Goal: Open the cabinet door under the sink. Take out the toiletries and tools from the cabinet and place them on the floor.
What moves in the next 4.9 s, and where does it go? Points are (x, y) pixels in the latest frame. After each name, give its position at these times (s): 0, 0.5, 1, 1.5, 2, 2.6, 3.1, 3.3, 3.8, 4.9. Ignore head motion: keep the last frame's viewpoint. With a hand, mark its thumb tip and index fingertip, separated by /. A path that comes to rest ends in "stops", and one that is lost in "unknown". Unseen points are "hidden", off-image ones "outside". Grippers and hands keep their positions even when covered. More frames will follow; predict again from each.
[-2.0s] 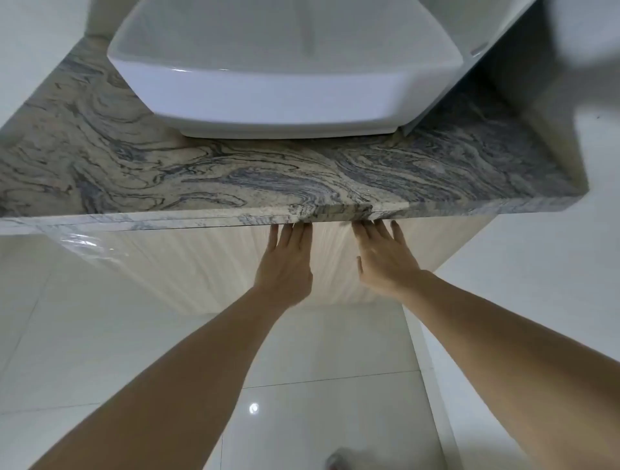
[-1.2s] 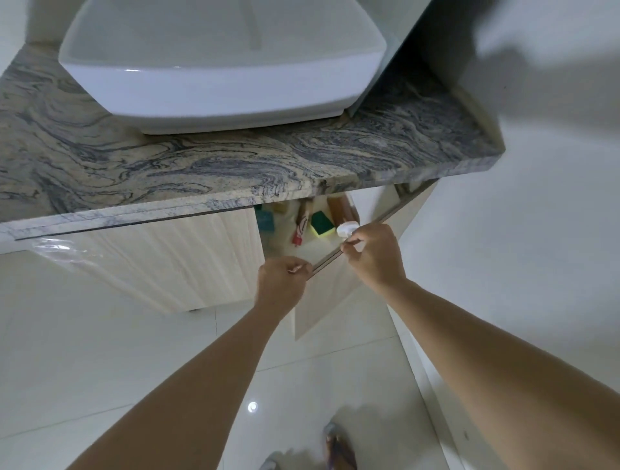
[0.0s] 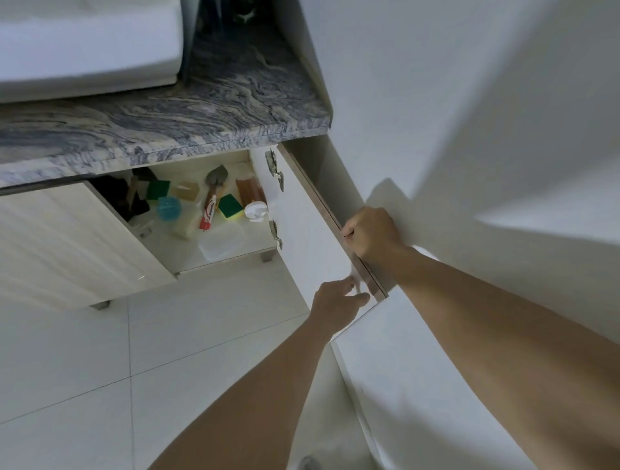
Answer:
light wood cabinet door: (315, 242) (286, 214) stops
light wood cabinet door: (68, 242) (68, 242) (68, 242) (48, 256) (59, 292) (15, 311) outside outside outside outside
left hand: (367, 296)/(357, 282) (255, 278)/(242, 265) (56, 221)/(53, 245) outside outside outside outside outside outside (161, 259)/(154, 246)
right hand: (363, 241)/(359, 246) (284, 229)/(277, 219) (110, 211)/(106, 191) (80, 203)/(75, 187) (15, 289)/(32, 288) outside outside outside outside (214, 236)/(216, 238)

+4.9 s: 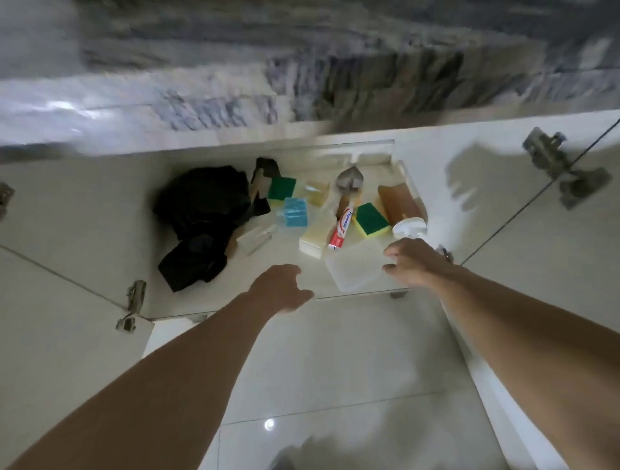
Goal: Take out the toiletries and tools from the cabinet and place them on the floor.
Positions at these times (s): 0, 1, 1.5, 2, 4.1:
clear plastic container: (356, 266) (356, 266) (360, 268) (353, 256) (260, 338)
left hand: (313, 289)/(298, 266) (333, 260)/(317, 259) (342, 259)/(330, 262) (340, 257)/(327, 246) (242, 337)/(244, 339)
right hand: (387, 263)/(395, 269) (377, 251)/(385, 254) (378, 256)/(382, 253) (393, 262)/(388, 261) (282, 372)/(284, 373)

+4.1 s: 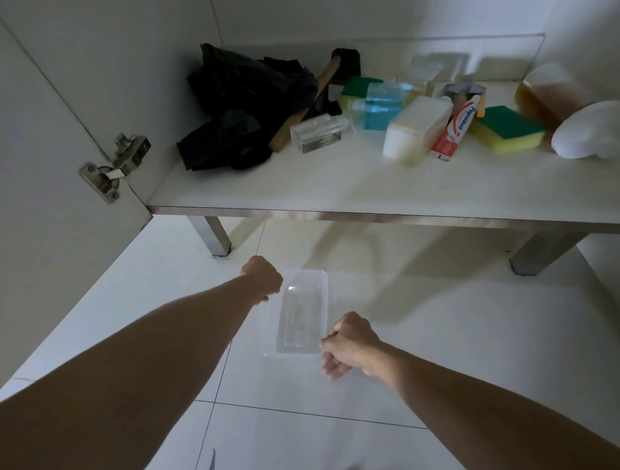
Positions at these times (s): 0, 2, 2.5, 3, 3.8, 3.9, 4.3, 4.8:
large white pump bottle: (417, 129) (417, 134) (412, 125) (414, 130) (461, 232) (458, 259) (437, 301) (434, 299)
small clear pump bottle: (318, 133) (318, 133) (336, 124) (335, 154) (397, 233) (398, 256) (397, 301) (402, 299)
left hand: (273, 276)/(276, 276) (411, 130)/(390, 133) (342, 135)/(324, 120) (341, 158)/(322, 132) (394, 261)/(391, 215) (396, 288)/(389, 242) (398, 324)/(392, 282) (403, 315)/(399, 277)
right hand: (325, 342)/(329, 345) (425, 105)/(434, 105) (412, 112)/(442, 86) (410, 137)/(426, 89) (478, 240)/(470, 187) (472, 270)/(461, 212) (443, 320)/(439, 268) (440, 317)/(441, 269)

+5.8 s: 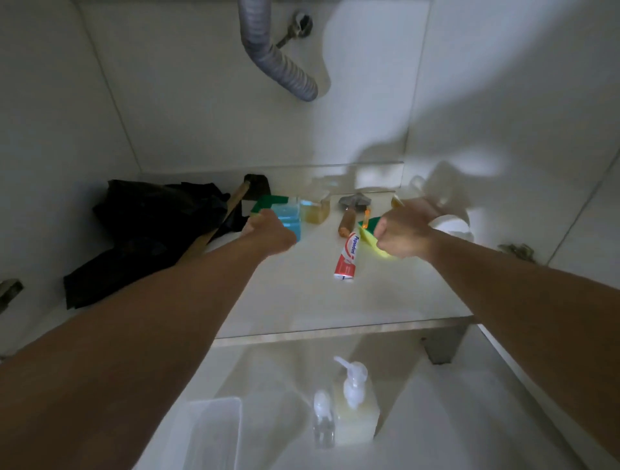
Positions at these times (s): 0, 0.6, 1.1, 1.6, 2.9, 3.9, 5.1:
blue soap pump bottle: (288, 221) (292, 231) (284, 246) (299, 263) (314, 311) (272, 424) (250, 435)
yellow soap pump bottle: (315, 208) (315, 208) (320, 223) (339, 221) (367, 306) outside (286, 435)
left hand: (290, 238)/(267, 222) (304, 224)/(272, 207) (292, 229)/(273, 229) (311, 240)/(290, 242) (317, 336)/(306, 296) (265, 456)/(268, 390) (243, 464)/(243, 398)
right hand: (385, 238)/(381, 248) (316, 206)/(317, 190) (300, 216)/(319, 206) (323, 211)/(343, 213) (358, 309)/(375, 293) outside/(322, 441) (283, 420)/(284, 416)

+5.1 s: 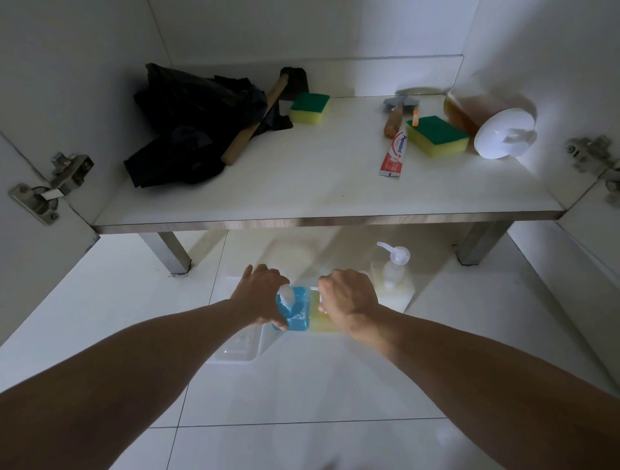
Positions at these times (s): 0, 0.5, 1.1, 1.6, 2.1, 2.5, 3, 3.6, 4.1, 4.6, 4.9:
green and yellow sponge: (309, 108) (309, 108) (309, 108) (309, 108) (317, 105) (330, 116) (336, 172) (297, 342) (318, 345) (313, 350) (313, 350)
green and yellow sponge: (437, 136) (437, 136) (437, 136) (437, 136) (422, 135) (438, 149) (432, 181) (380, 356) (373, 350) (362, 353) (362, 353)
left hand: (292, 324)/(288, 279) (309, 313)/(301, 256) (363, 203)/(352, 197) (341, 127)/(325, 102) (329, 118)/(311, 105) (336, 118)/(307, 102) (367, 200)/(341, 165) (329, 385)/(292, 312) (350, 378)/(292, 300) (332, 313)/(312, 301) (380, 216)/(356, 215)
right hand: (328, 292)/(327, 290) (334, 265)/(330, 256) (442, 163)/(438, 161) (434, 122)/(439, 120) (423, 145)/(429, 130) (419, 150)/(441, 131) (416, 188)/(423, 163) (361, 381)/(382, 342) (349, 363)/(381, 324) (402, 315)/(414, 310) (475, 227)/(483, 229)

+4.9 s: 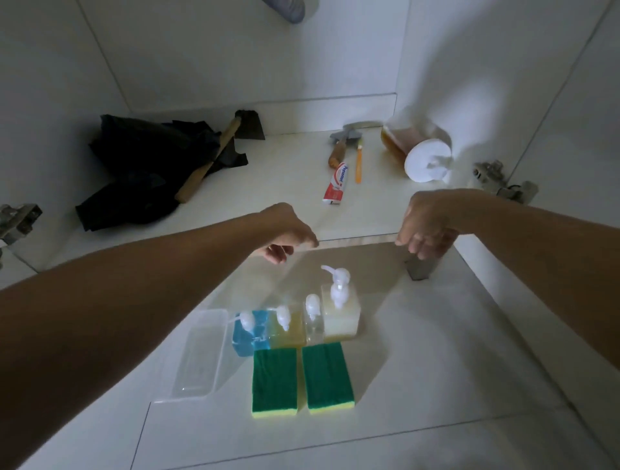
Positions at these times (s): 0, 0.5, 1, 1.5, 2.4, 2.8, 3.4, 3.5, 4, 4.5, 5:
red and white toothpaste tube: (336, 183) (336, 183) (340, 186) (376, 217) (375, 388) (372, 393) (372, 393) (372, 393) hidden hidden hidden
orange toothbrush: (358, 163) (358, 163) (368, 169) (408, 225) (405, 409) (395, 396) (395, 396) (395, 396) hidden hidden hidden
small trowel with wooden handle: (341, 146) (341, 146) (341, 146) (341, 146) (341, 146) (341, 146) (341, 146) (341, 146) (342, 140) (343, 146) (345, 173)
amber soap dispenser with white lid: (417, 152) (417, 152) (417, 152) (417, 152) (417, 152) (417, 152) (417, 152) (417, 152) (410, 148) (406, 147) (401, 150)
left hand: (316, 242)/(296, 243) (340, 176)/(325, 168) (345, 184)/(328, 172) (388, 225)/(380, 217) (379, 394)/(361, 393) (373, 338)/(366, 336) (368, 191)/(351, 177) (367, 178)/(352, 166) (350, 143)/(338, 155) (351, 146)/(333, 159) (354, 183)/(330, 181)
right hand: (402, 245)/(409, 247) (387, 165)/(376, 166) (379, 171)/(379, 168) (419, 235)/(417, 234) (412, 428)/(415, 415) (411, 350)/(410, 346) (414, 194)/(419, 190) (418, 177)/(420, 172) (411, 160)/(432, 142) (405, 175)/(429, 138) (397, 171)/(414, 137)

